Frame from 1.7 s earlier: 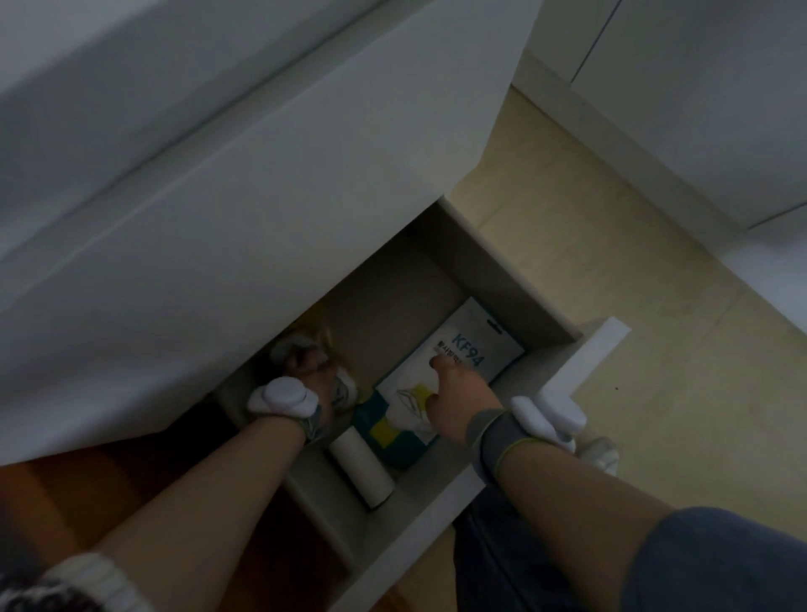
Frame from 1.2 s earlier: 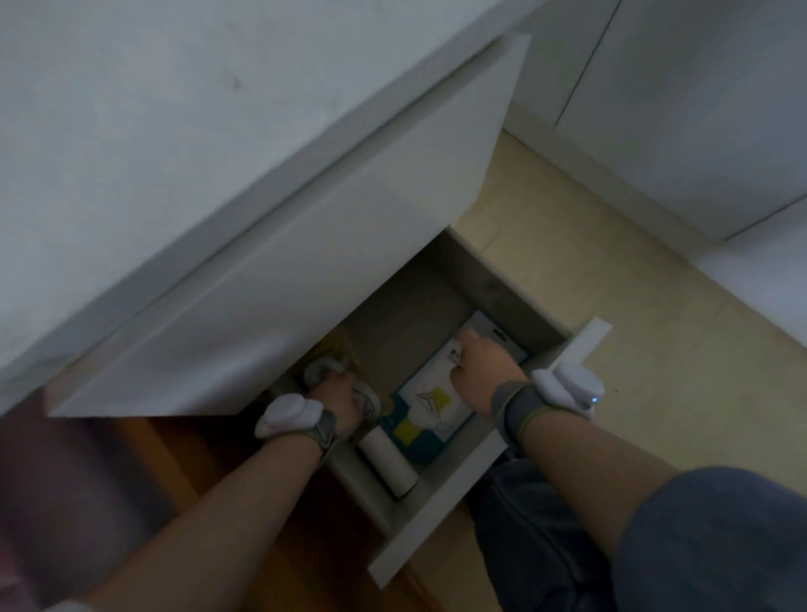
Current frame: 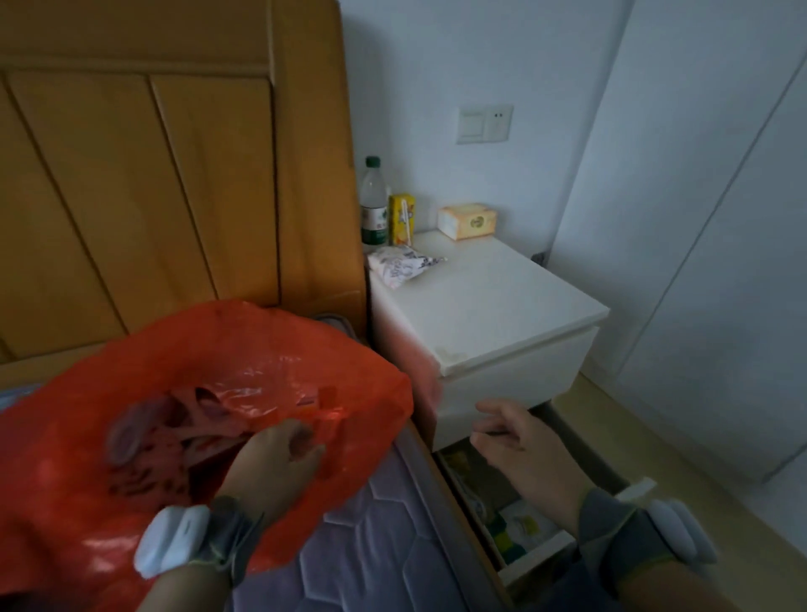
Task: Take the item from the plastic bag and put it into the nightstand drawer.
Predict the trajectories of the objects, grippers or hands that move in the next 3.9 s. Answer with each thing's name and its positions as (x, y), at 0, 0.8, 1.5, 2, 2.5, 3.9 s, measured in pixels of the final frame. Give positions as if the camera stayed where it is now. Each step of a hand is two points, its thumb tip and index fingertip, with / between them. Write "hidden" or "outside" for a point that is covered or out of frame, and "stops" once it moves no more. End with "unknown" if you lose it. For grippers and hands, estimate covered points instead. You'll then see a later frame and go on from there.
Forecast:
red plastic bag: (189, 435) (245, 486) (239, 461) (318, 471) (314, 482) (291, 474)
blue clip in clear wrapper: (132, 432) (132, 432) (132, 432) (132, 432) (132, 432) (324, 395)
left hand: (324, 443)/(319, 430) (264, 405)/(255, 339) (272, 365)/(260, 348) (317, 314)/(312, 310) (324, 339)/(326, 323) (307, 376)/(304, 368)
right hand: (470, 432)/(471, 402) (339, 436)/(332, 407) (414, 374)/(387, 356) (475, 407)/(450, 374) (400, 410)/(374, 376) (385, 421)/(377, 427)

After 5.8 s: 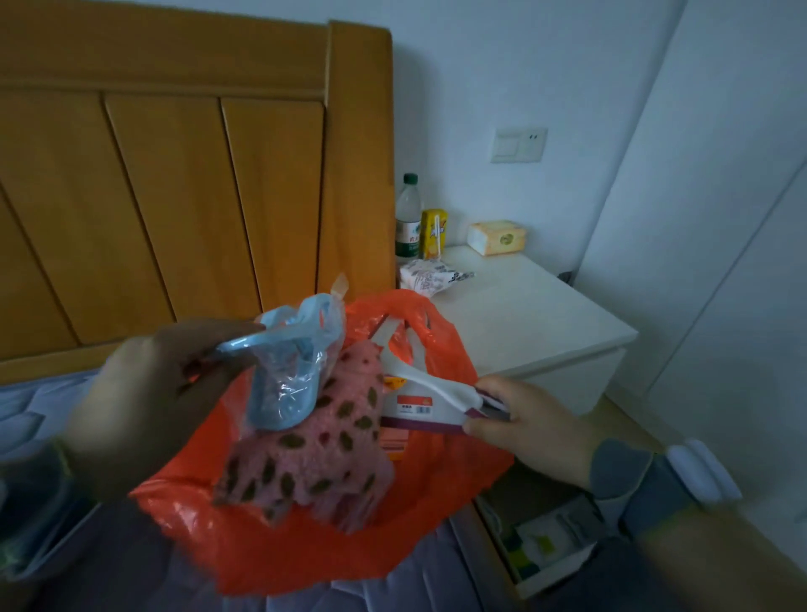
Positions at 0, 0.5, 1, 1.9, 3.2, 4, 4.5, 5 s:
blue clip in clear wrapper: hidden hidden (344, 307) (539, 232) (491, 309) (491, 309) (495, 308) (538, 329)
pair of white and maroon squeegees: (422, 391) (388, 392) (513, 354) (714, 319) (703, 340) (753, 363) (724, 351) (725, 359)
pink patterned cloth: (315, 448) (235, 456) (353, 405) (584, 324) (614, 345) (578, 308) (572, 311) (572, 311)
right hand: (459, 416)/(462, 406) (428, 432)/(456, 426) (553, 395)/(571, 391) (725, 356)/(730, 357) (717, 379)/(724, 383) (773, 413)/(785, 418) (747, 400)/(754, 407) (748, 407)/(755, 418)

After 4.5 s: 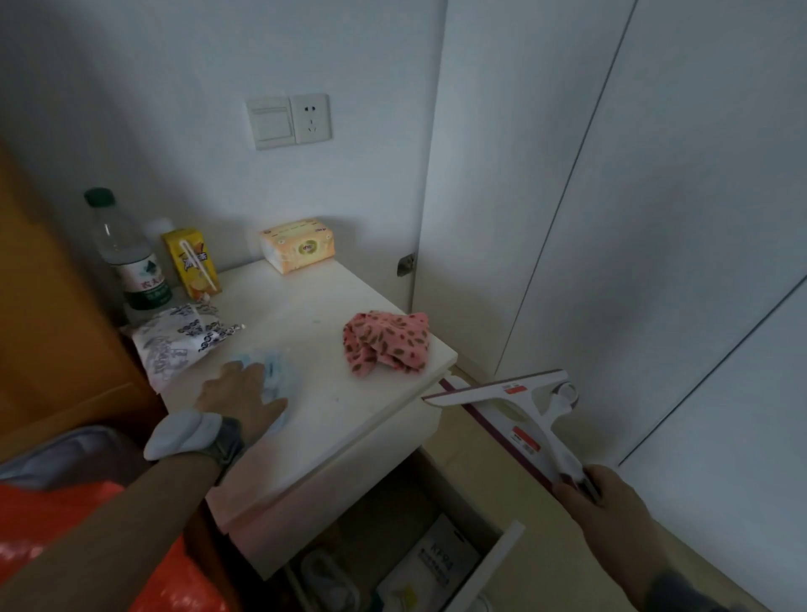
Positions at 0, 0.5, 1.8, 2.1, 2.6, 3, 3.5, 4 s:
blue clip in clear wrapper: (262, 385) (304, 428) (426, 563) (444, 563) (439, 571) (427, 586) stops
pair of white and maroon squeegees: (523, 416) (522, 434) (551, 515) (544, 512) (543, 509) (532, 489) (525, 519) (571, 528)
left hand: (290, 394)/(261, 373) (319, 424)/(306, 407) (418, 574)/(422, 554) (438, 582)/(443, 570) (430, 596)/(433, 558) (438, 528)/(443, 522) (471, 530)/(480, 524) (468, 491)/(479, 479)
right hand: (551, 476)/(558, 485) (551, 496)/(559, 507) (577, 564)/(585, 573) (568, 560)/(576, 570) (563, 553)/(573, 562) (557, 548)/(567, 561) (555, 600)/outside outside

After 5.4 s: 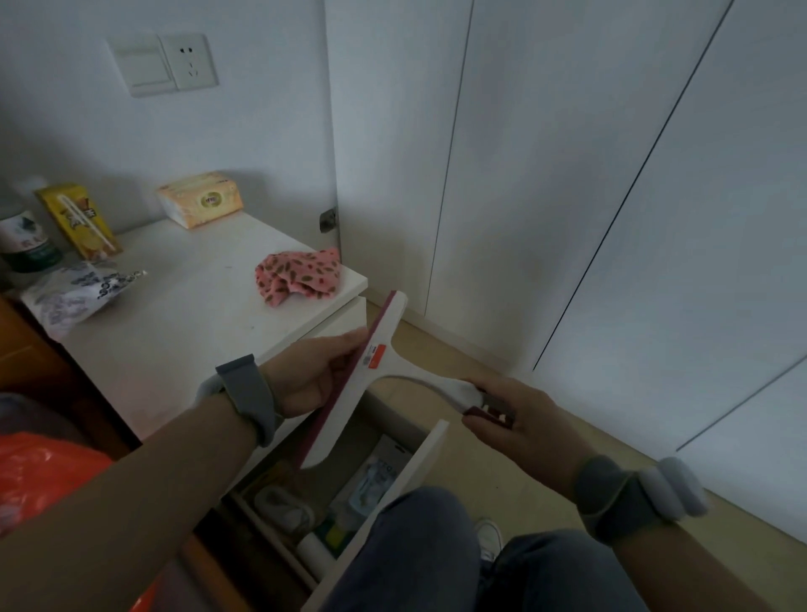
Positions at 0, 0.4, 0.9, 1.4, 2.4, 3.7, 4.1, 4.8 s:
pair of white and maroon squeegees: (391, 366) (375, 384) (361, 405) (362, 432) (333, 432) (323, 436) (318, 432) (322, 428)
left hand: (366, 339)/(379, 353) (352, 368)/(361, 376) (338, 392)/(344, 403) (303, 453)/(303, 458) (290, 496)/(295, 491) (298, 491)/(299, 488) stops
right hand: (459, 409)/(452, 381) (450, 423)/(450, 407) (453, 422)/(443, 421) (410, 435)/(410, 438) (345, 438)/(345, 439) (351, 454)/(351, 460) (337, 455)/(327, 448) (336, 445)/(335, 441)

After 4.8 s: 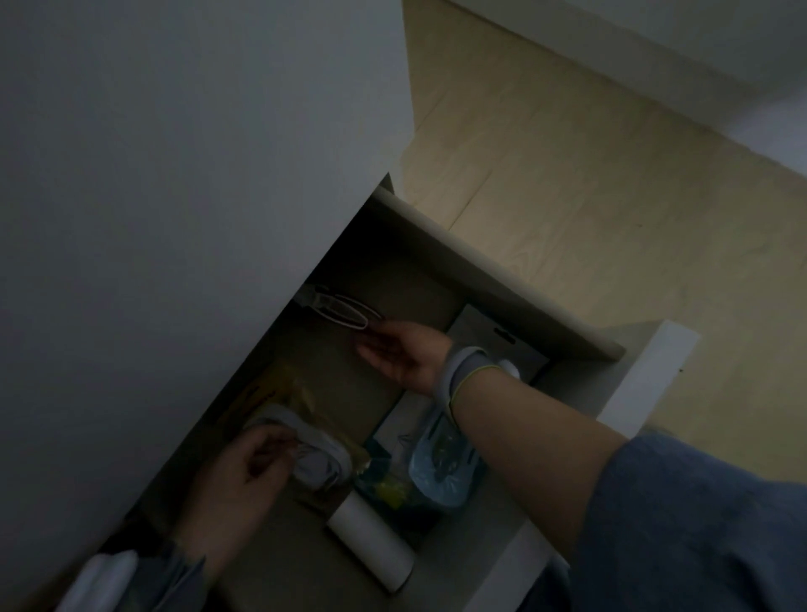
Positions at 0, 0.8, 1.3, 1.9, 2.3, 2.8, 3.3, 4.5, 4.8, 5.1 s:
pair of white and maroon squeegees: (334, 307) (336, 303) (313, 318) (315, 330) stops
left hand: (297, 448)/(303, 438) (294, 453)/(302, 438) (293, 454)/(303, 438) (295, 453)/(299, 442) (337, 447)/(344, 420) unknown
right hand: (371, 332)/(368, 331) (377, 324)/(382, 324) (349, 355)/(343, 353) (378, 345)/(364, 353) (470, 381)/(456, 383) unknown

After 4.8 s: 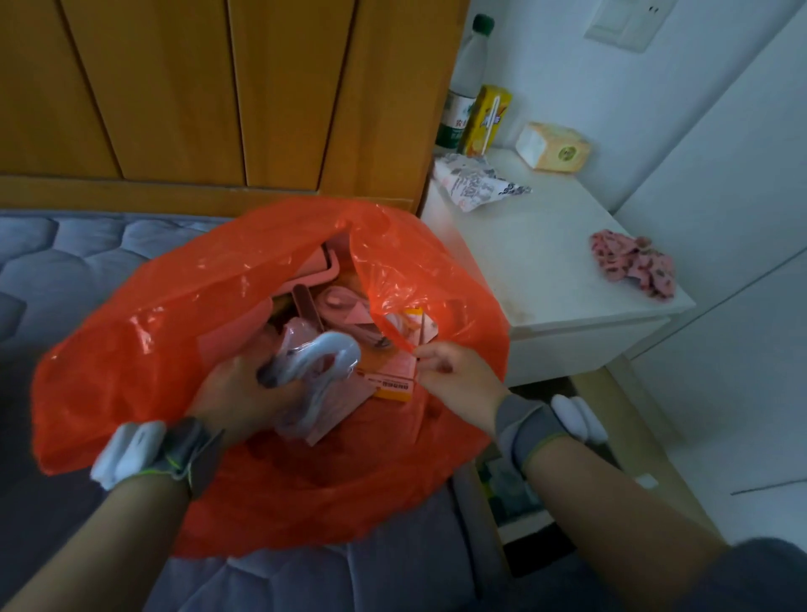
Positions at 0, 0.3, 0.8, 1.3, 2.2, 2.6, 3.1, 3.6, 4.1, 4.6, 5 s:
wrapped blue clip and clear tube of colored sticks: (313, 376) (322, 385) (326, 405) (323, 370) (572, 456) (774, 525) (787, 499) (688, 434) (577, 386) (538, 362) (559, 373)
yellow-edged label sticker pack: (395, 376) (395, 371) (392, 372) (428, 385) outside outside outside outside (643, 403) (577, 390) (585, 416)
white upper nightstand drawer: (580, 351) (580, 351) (580, 351) (580, 351) (580, 351) (580, 351) (580, 351) (580, 351) (580, 351) (581, 348) (591, 365)
left hand: (318, 383)/(291, 370) (323, 383)/(300, 383) (330, 404)/(299, 412) (328, 386)/(284, 390) (597, 458)/(584, 450) (784, 509)/(806, 514) outside/(784, 462) (734, 439)/(683, 405) (610, 399)/(563, 375) (572, 365)/(519, 355) (600, 378)/(544, 361)
right hand: (421, 374)/(409, 352) (404, 382)/(395, 364) (399, 374)/(395, 365) (449, 376)/(438, 379) outside/(800, 531) outside outside outside/(792, 494) (657, 376)/(643, 340) (586, 361)/(573, 311) (598, 383)/(585, 331)

